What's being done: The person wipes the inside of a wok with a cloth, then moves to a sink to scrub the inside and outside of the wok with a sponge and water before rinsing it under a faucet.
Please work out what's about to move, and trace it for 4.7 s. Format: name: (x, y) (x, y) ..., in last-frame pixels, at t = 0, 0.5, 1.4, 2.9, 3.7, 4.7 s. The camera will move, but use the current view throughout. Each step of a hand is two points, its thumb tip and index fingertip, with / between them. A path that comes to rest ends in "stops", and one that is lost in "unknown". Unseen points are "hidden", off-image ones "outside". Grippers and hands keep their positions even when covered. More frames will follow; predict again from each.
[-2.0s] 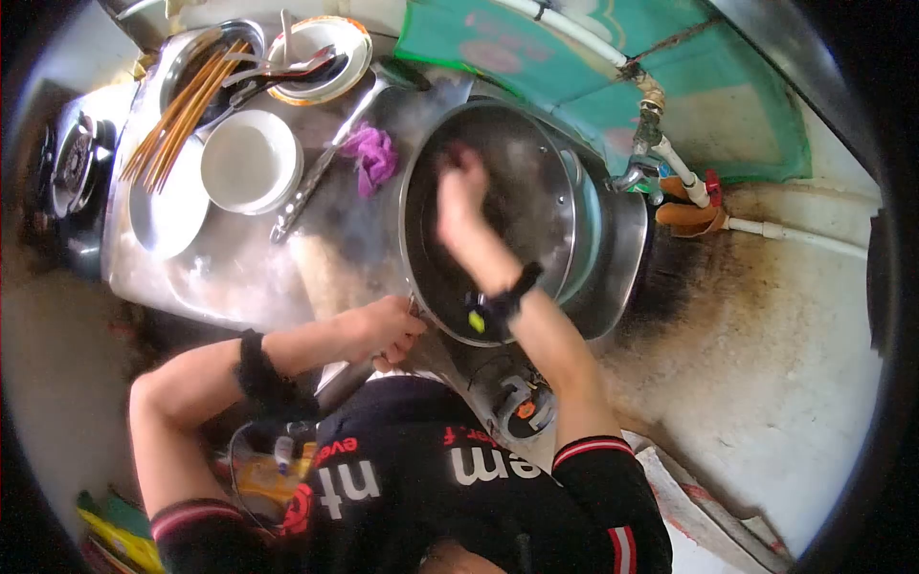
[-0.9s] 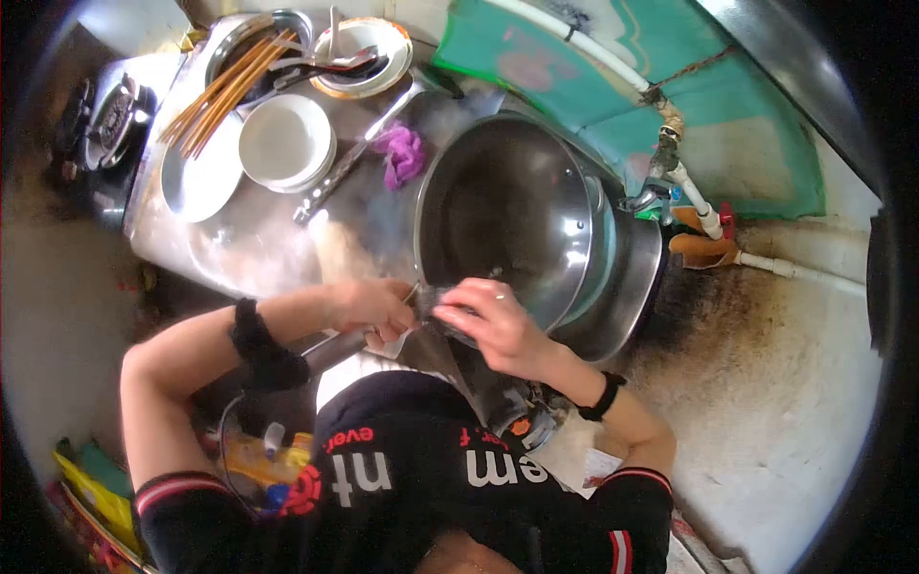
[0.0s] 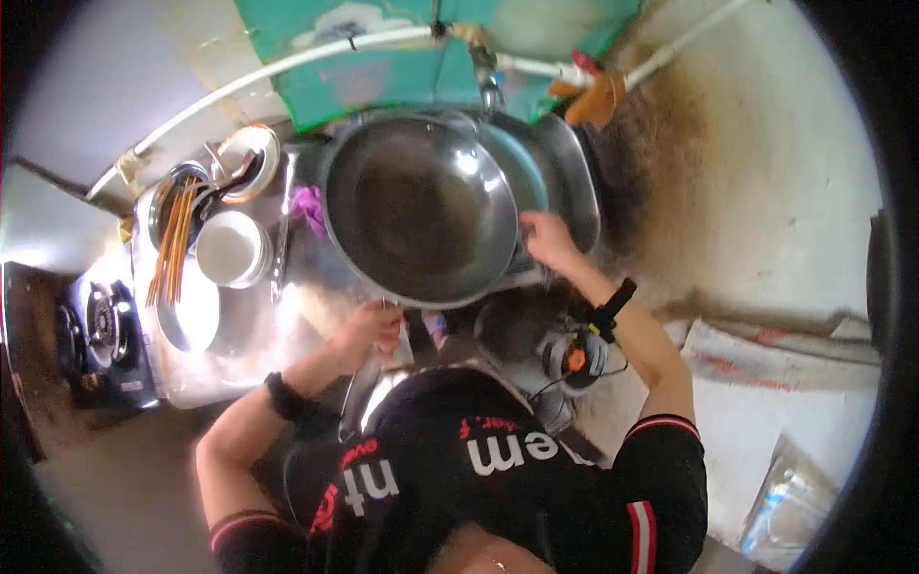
black wok with long handle: (419, 210) (432, 209) (446, 198) (377, 184) (467, 204) (496, 186)
gray scouring pad: (520, 230) (459, 276) hidden hidden hidden hidden
faucet handle with blue cap: (494, 80) (494, 80) (494, 80) (494, 80) (488, 79) (471, 82)
left hand: (402, 311)/(399, 318) (399, 303)/(397, 319) (407, 290)/(395, 295) (301, 340)/(287, 327) (425, 325)/(415, 339) (436, 243)/(441, 267)
right hand: (520, 236)/(514, 221) (476, 314)/(469, 287) (517, 166)/(509, 153) (456, 114)/(431, 128) (490, 96)/(500, 85) (575, 174)/(564, 163)

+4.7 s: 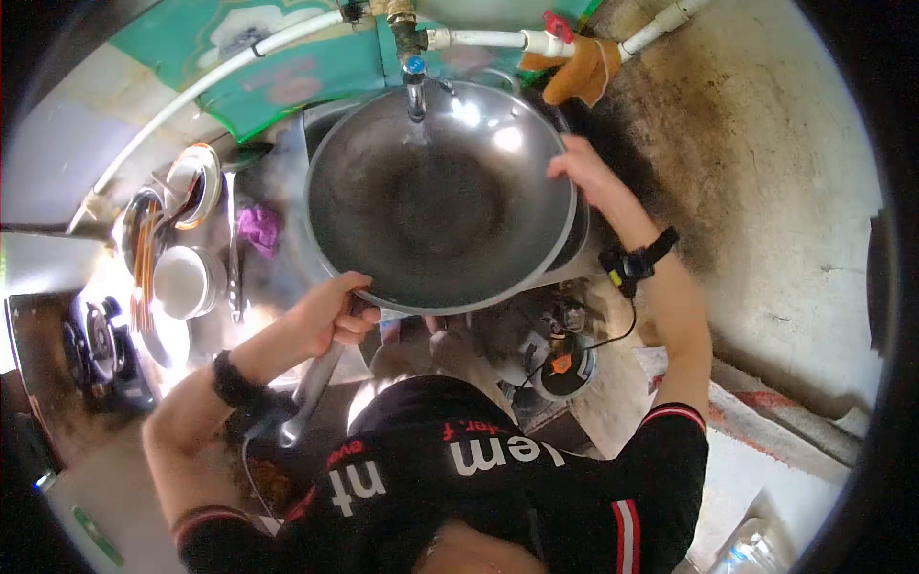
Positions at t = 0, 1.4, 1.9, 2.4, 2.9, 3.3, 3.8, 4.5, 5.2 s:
black wok with long handle: (441, 198) (334, 176) (267, 212) (330, 326) (343, 324) (353, 307) (321, 330) (334, 306) (323, 329)
purple dishcloth: (258, 227) (258, 227) (258, 227) (258, 227) (258, 227) (258, 227) (257, 229) (336, 195) (400, 227)
left hand: (367, 275)/(369, 306) (324, 310)/(323, 309) (255, 357)/(239, 340) (270, 431)/(253, 433) (270, 393)/(259, 384) (289, 395)/(285, 373) (292, 395)/(297, 389) (291, 374)/(298, 369) (291, 390)/(302, 387)
right hand: (552, 171)/(539, 157) (428, 141)/(422, 140) (421, 75)/(427, 114) (424, 169)/(403, 189) (470, 244)/(447, 248) (462, 220)/(460, 222) (255, 224)/(237, 215) (338, 212)/(337, 199) (394, 232)/(400, 205)

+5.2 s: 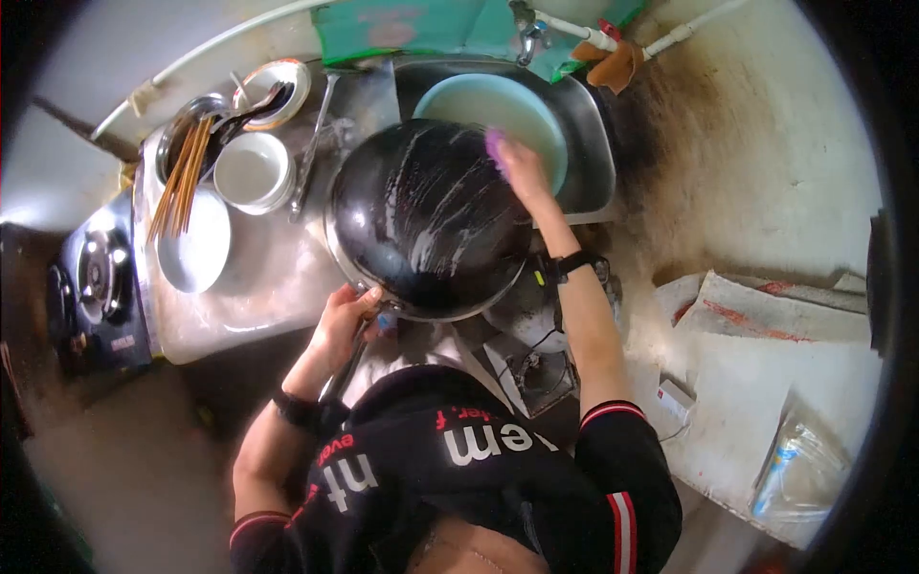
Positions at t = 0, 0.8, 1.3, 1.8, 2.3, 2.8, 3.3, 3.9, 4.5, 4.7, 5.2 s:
black wok with long handle: (428, 220) (402, 234) (410, 229) (421, 225) (426, 219) (430, 216) (428, 218) (430, 221) (421, 217) stops
purple dishcloth: (495, 148) (343, 304) (326, 276) (414, 130) (417, 128) (431, 113) (470, 119) (512, 156) (533, 192) (504, 159) (514, 174)
left hand: (379, 288)/(385, 291) (388, 330)/(388, 305) (389, 310)/(383, 299) (392, 314)/(387, 298) (392, 310)/(386, 298) (396, 310)/(388, 300) (391, 310)/(385, 303) (386, 307)/(382, 305) stops
right hand: (499, 145)/(497, 130) (359, 302)/(347, 292) (331, 265)/(332, 255) (409, 134)/(422, 142) (412, 131)/(431, 134) (436, 114)/(448, 120) (471, 120)/(480, 145) (509, 150)/(506, 145) (508, 161)/(511, 175) (491, 132)/(491, 144) (500, 153)/(504, 152)

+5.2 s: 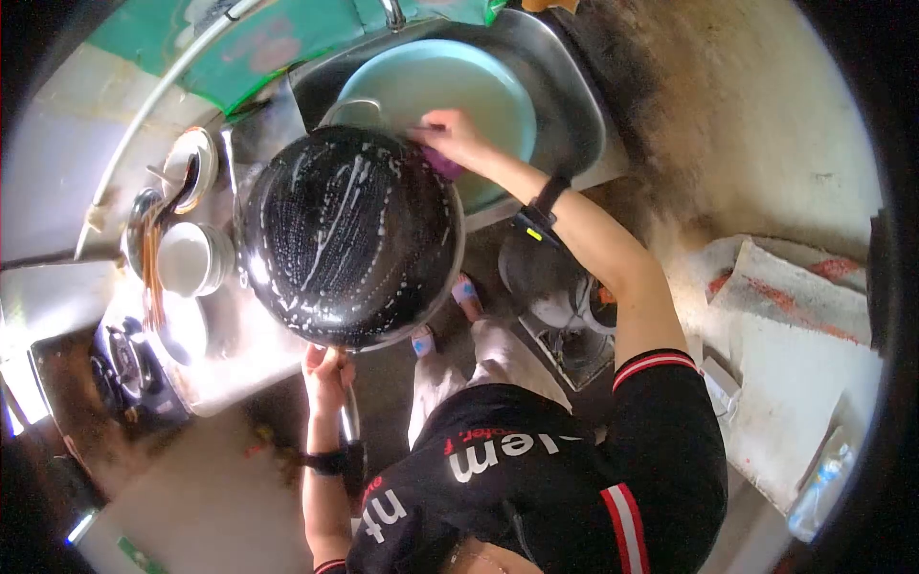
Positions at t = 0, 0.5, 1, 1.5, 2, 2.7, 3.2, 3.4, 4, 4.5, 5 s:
black wok with long handle: (350, 238) (345, 241) (348, 240) (339, 263) (345, 268) (347, 247) (342, 241) (342, 229) (367, 247) stops
purple dishcloth: (439, 156) (472, 230) (468, 224) (407, 274) (335, 337) (336, 300) (330, 207) (270, 309) (269, 173) (268, 234) (325, 137)
left hand: (331, 344)/(334, 344) (333, 346)/(332, 345) (332, 346)/(333, 345) (329, 346)/(332, 353) (320, 352)/(341, 353) (320, 345)/(336, 347) (333, 343)/(344, 349) (338, 341)/(345, 339) (366, 357)/(358, 346) (363, 353)/(361, 354) (364, 359)/(361, 363)
right hand: (412, 139)/(421, 133) (485, 244)/(476, 242) (478, 244)/(476, 237) (367, 385)/(358, 373) (344, 371)/(322, 359) (345, 351)/(337, 322) (331, 270)/(320, 243) (295, 347)/(276, 325) (283, 182)/(282, 167) (301, 215)/(262, 223) (344, 121)/(311, 141)

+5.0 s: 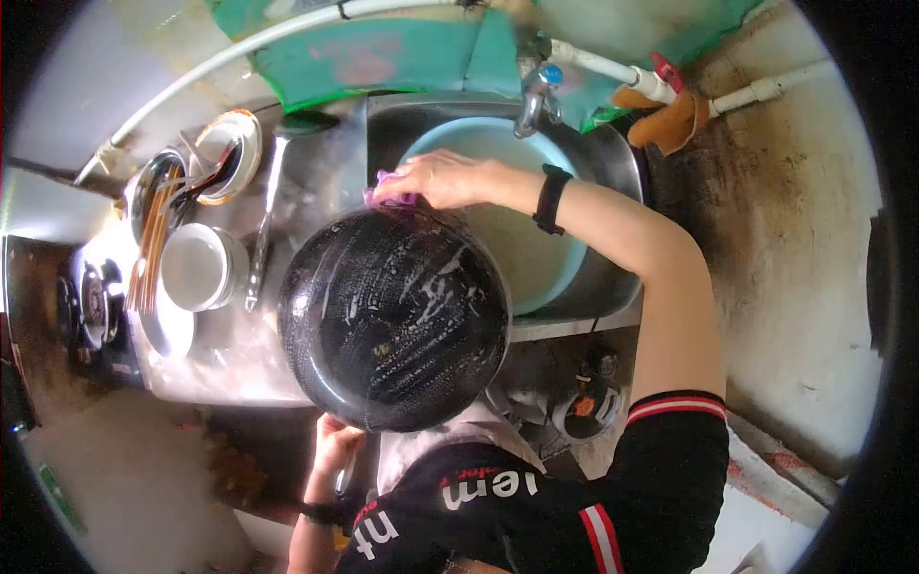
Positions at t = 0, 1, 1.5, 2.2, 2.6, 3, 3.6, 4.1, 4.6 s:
black wok with long handle: (395, 316) (393, 319) (376, 324) (371, 325) (377, 324) (394, 320) (393, 316) (393, 341) (391, 331)
purple dishcloth: (392, 194) (461, 211) (376, 311) (302, 191) stops
gray scouring pad: hidden hidden hidden hidden hidden hidden (594, 223) (608, 226) (420, 251)
left hand: (360, 427)/(356, 429) (365, 426)/(356, 414) (363, 427)/(356, 409) (364, 423)/(363, 411) (360, 423)/(359, 419) (350, 425)/(346, 428) (347, 423)/(345, 419) (353, 431)/(352, 434) (368, 423)/(367, 423)
right hand: (421, 191)/(379, 198) (429, 219)/(457, 220) (371, 365)/(349, 341) (283, 164)/(297, 170) (539, 253)/(538, 244) (595, 267)/(599, 232) (597, 231)/(597, 220) (609, 223)/(609, 214) (413, 279)/(408, 258)

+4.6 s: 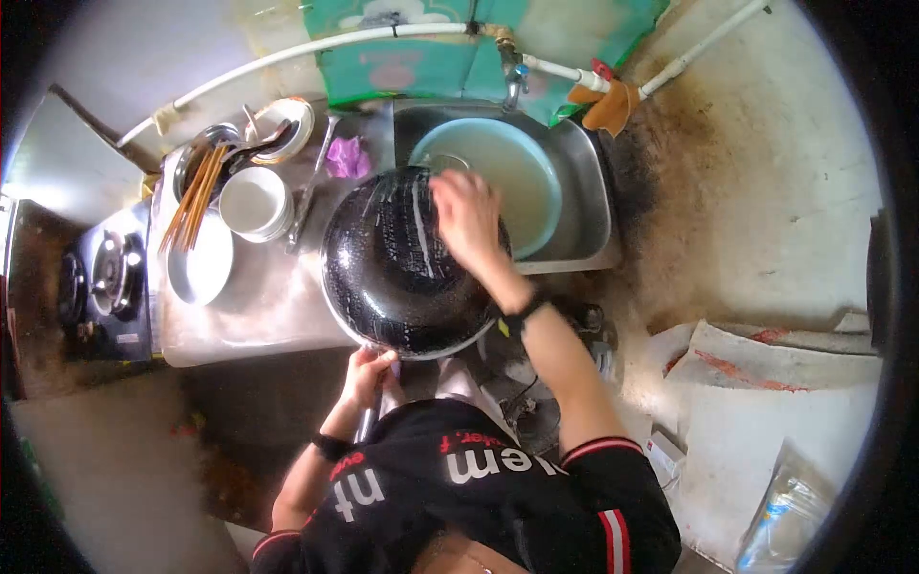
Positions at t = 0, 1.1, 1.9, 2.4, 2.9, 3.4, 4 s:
gray scouring pad: (447, 178) (333, 245) (489, 187) (511, 187) (462, 174) (508, 208) (424, 233)
left hand: (392, 352)/(391, 353) (391, 354)/(390, 351) (388, 342)/(388, 346) (504, 352)/(508, 339) (542, 302)/(538, 300) (387, 356)/(366, 339) (384, 338)/(390, 355)
right hand: (442, 197)/(438, 185) (349, 264)/(342, 251) (486, 181)/(483, 168) (517, 168)/(511, 155) (472, 199)/(463, 183) (503, 205)/(501, 181) (440, 268)/(432, 251)

